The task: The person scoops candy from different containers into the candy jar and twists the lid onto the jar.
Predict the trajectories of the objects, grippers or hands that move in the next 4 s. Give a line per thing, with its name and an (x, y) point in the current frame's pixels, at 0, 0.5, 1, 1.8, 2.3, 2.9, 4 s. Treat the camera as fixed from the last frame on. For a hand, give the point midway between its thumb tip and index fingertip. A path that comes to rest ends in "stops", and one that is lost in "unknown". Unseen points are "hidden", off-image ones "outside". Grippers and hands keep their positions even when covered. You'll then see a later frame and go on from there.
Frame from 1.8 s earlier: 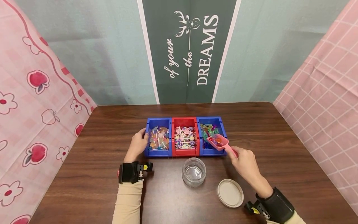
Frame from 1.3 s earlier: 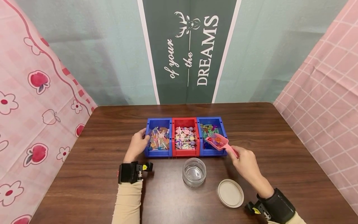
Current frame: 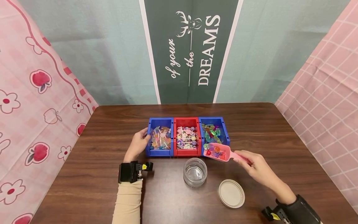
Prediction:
pink plastic scoop: (223, 154) (221, 165) (220, 166) (219, 166) (219, 164) stops
scoopful of red, orange, blue and green candies: (215, 152) (213, 164) (211, 166) (211, 166) (211, 166) (200, 170) (195, 172)
right hand: (240, 159) (237, 171) (236, 172) (236, 171) (234, 169) stops

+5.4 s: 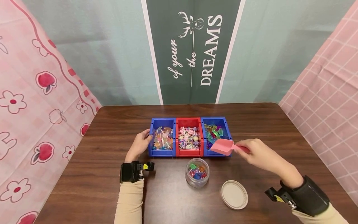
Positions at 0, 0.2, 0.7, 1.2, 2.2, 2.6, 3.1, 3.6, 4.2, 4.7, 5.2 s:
pink plastic scoop: (227, 147) (226, 145) (225, 144) (224, 144) (220, 142) (220, 142) (220, 141) (219, 141) (218, 140) (217, 138) (216, 137)
right hand: (238, 152) (237, 150) (236, 149) (235, 149) (231, 148) (229, 149) (228, 148) (227, 149) (227, 149) (225, 146) (224, 146)

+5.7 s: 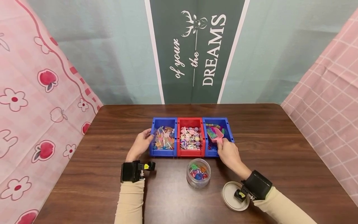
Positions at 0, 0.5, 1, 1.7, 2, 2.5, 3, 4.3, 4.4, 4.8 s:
pink plastic scoop: (217, 137) (219, 138) (221, 139) (222, 140) (222, 140) (224, 139) (224, 139) (221, 156) (220, 157) (221, 165)
scoopful of green, purple and light blue candies: (213, 133) (215, 135) (217, 136) (217, 136) (217, 136) (218, 135) (218, 136) (211, 154) (211, 155) (210, 165)
right hand: (225, 145) (227, 146) (229, 149) (231, 148) (231, 147) (234, 147) (236, 147) unknown

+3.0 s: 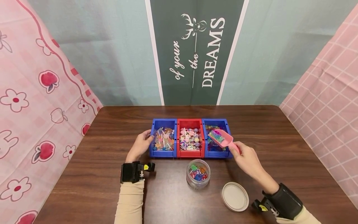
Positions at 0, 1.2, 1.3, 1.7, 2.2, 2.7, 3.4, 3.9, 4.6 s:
pink plastic scoop: (224, 140) (220, 156) (220, 158) (220, 165) stops
scoopful of green, purple and light blue candies: (218, 136) (211, 154) (210, 156) (210, 165) (210, 168) (210, 167) (210, 167) (199, 171) (196, 172)

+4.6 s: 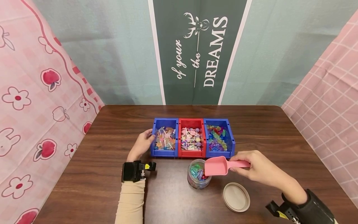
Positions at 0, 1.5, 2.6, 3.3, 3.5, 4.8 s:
pink plastic scoop: (222, 166) (225, 148) (223, 145) (219, 141) stops
right hand: (234, 171) (237, 151) (236, 144) (230, 136) (228, 137) (223, 136)

